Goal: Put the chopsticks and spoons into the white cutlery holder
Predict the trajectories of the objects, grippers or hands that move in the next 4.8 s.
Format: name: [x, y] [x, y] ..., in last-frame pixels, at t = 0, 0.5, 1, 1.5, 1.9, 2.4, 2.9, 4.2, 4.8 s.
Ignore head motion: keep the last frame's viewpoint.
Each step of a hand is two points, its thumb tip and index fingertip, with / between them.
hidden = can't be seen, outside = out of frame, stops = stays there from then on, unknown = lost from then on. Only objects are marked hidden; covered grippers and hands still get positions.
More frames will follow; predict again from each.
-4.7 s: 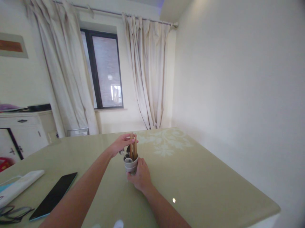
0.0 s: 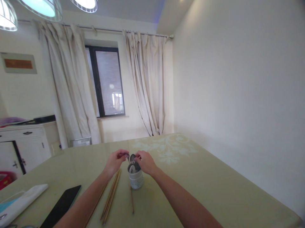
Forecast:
white cutlery holder: [136, 178] [136, 178] [136, 178] [136, 178] [137, 174] [139, 173] [147, 170] [132, 181] [153, 167]
white ceramic spoon: [132, 169] [132, 169] [132, 169] [132, 168] [132, 168] [134, 170] [123, 158] [114, 180] [114, 180]
long metal spoon: [128, 158] [104, 156] [106, 186] [107, 191] [107, 191] [107, 191] [107, 191] hidden hidden
long metal spoon: [133, 159] [132, 145] [110, 191] [123, 191] stops
left hand: [131, 155]/[128, 153] [106, 144]/[101, 143] [115, 172]/[113, 171] [118, 166]/[119, 165] [131, 166]/[132, 165] [131, 167]/[132, 166] [122, 150]/[120, 152] [115, 171]/[116, 172] [126, 189]/[119, 175]
right hand: [136, 159]/[134, 158] [138, 138]/[135, 139] [117, 176]/[114, 177] [123, 172]/[121, 170] [134, 181]/[141, 160] [135, 184]/[139, 169] [141, 180]/[145, 168] [128, 196]/[131, 176] [150, 175]/[152, 164]

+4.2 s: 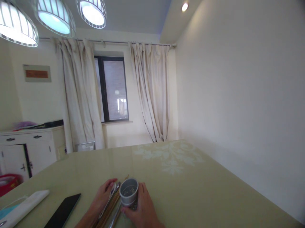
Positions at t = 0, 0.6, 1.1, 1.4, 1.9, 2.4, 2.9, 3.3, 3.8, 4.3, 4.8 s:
white cutlery holder: [130, 194] [153, 178] [153, 180] [161, 187] [157, 190] [154, 193] [154, 190] [157, 187] [151, 189] [140, 184] [134, 185]
long metal spoon: [116, 215] [116, 215] [116, 215] [116, 215] [116, 215] [116, 215] [116, 215] [116, 215] [124, 191] hidden hidden
left hand: [116, 180]/[116, 181] [125, 200]/[119, 184] [121, 195]/[120, 185] [120, 192]/[120, 183] [152, 188]/[155, 184] [158, 202]/[154, 185] [157, 199]/[151, 182] [153, 195]/[149, 181] [120, 194]/[119, 189] [119, 191]/[119, 193] [108, 190]/[108, 192]
right hand: [127, 209]/[132, 186] [151, 187]/[154, 174] [152, 189]/[154, 176] [158, 200]/[158, 180] [151, 212]/[154, 186] [151, 215]/[151, 190] [154, 209]/[154, 183] [154, 202]/[156, 181] [149, 206]/[152, 183] [135, 202]/[144, 185] [132, 201]/[138, 183]

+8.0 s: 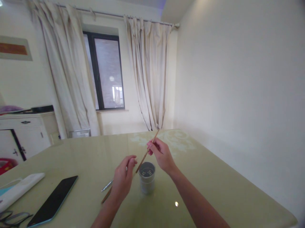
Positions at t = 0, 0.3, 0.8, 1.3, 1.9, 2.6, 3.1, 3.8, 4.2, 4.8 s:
wooden chopstick: [147, 151] [150, 156] [146, 159] [148, 159] [148, 159] [148, 159] [148, 159] hidden hidden hidden
wooden chopstick: hidden hidden [124, 174] [142, 147] [143, 157] [147, 159] [147, 159] hidden hidden hidden
wooden chopstick: hidden hidden hidden hidden [128, 183] [157, 149] [151, 159] [151, 159] [151, 159] hidden
wooden chopstick: hidden hidden hidden hidden hidden hidden hidden [137, 140] [141, 146] [142, 152]
wooden chopstick: hidden hidden hidden hidden hidden [128, 174] [128, 174] [127, 178] [127, 181] [162, 140]
left hand: [134, 161]/[136, 161] [130, 174]/[131, 175] [131, 155]/[130, 157] [140, 136]/[139, 137] [144, 149]/[144, 149] [136, 151]/[136, 156] [134, 172]/[134, 170] [136, 134]/[136, 137] [144, 141]/[142, 143] [142, 154]/[142, 155]
right hand: [148, 143]/[148, 147] [147, 150]/[150, 152] [145, 146]/[149, 155] [134, 165]/[133, 164] [143, 166]/[143, 166] [165, 125]/[166, 128] [151, 137]/[153, 146] [136, 171]/[132, 167] [144, 165]/[145, 166] [176, 121]/[176, 125]

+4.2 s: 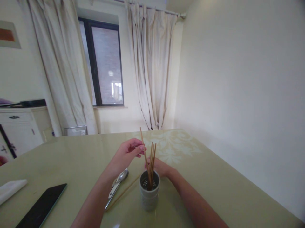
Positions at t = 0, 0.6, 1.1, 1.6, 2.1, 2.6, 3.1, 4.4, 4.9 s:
white ceramic spoon: [119, 181] [119, 181] [119, 181] [119, 181] [119, 181] [119, 181] [119, 180] [152, 185] [152, 185]
long metal spoon: hidden hidden hidden [121, 180] [142, 162] [155, 160] [147, 171] [150, 169] [150, 169]
long metal spoon: hidden hidden hidden hidden [113, 196] [113, 196] [113, 196] [116, 192] [121, 193]
wooden chopstick: [145, 156] [147, 165] stops
wooden chopstick: [125, 191] [171, 147] [156, 166] [155, 167] hidden hidden hidden hidden hidden
left hand: [147, 146]/[144, 147] [143, 159]/[143, 160] [121, 174]/[126, 171] [123, 174]/[126, 173] [140, 145]/[139, 146] [118, 168]/[120, 166] [124, 169]/[121, 170] [126, 169]/[129, 167] [129, 164]/[129, 166]
right hand: [145, 170]/[145, 171] [186, 122]/[184, 128] [156, 141]/[159, 151] [158, 140]/[161, 150] [146, 150]/[148, 152] [158, 151]/[157, 158] [148, 167]/[153, 174] [155, 156]/[158, 163] [153, 150]/[157, 158]

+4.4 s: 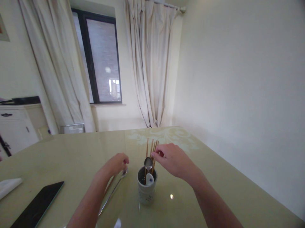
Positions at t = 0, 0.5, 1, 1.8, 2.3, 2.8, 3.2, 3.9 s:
white cutlery holder: [147, 187] [147, 187] [147, 187] [150, 185] [150, 173] stops
white ceramic spoon: [150, 180] [150, 180] [150, 180] [153, 173] [154, 164] stops
long metal spoon: [148, 165] [148, 165] [148, 165] [147, 163] [148, 155] stops
long metal spoon: [114, 189] [119, 190] [155, 159] [147, 158] [148, 151] stops
wooden chopstick: [107, 189] [107, 189] hidden hidden hidden [107, 187] [118, 179] [157, 139]
left hand: [125, 166]/[128, 164] [128, 161]/[127, 163] [144, 145]/[143, 146] [144, 169]/[151, 161] [146, 156]/[147, 156] [118, 171]/[122, 166] [126, 156]/[127, 152] [141, 137]/[138, 132]
right hand: [153, 153]/[156, 159] [151, 147]/[155, 154] [154, 141]/[153, 144] [148, 154]/[147, 154] [149, 151]/[149, 148] [151, 147]/[152, 146] [153, 143]/[153, 144] [154, 136]/[153, 138]

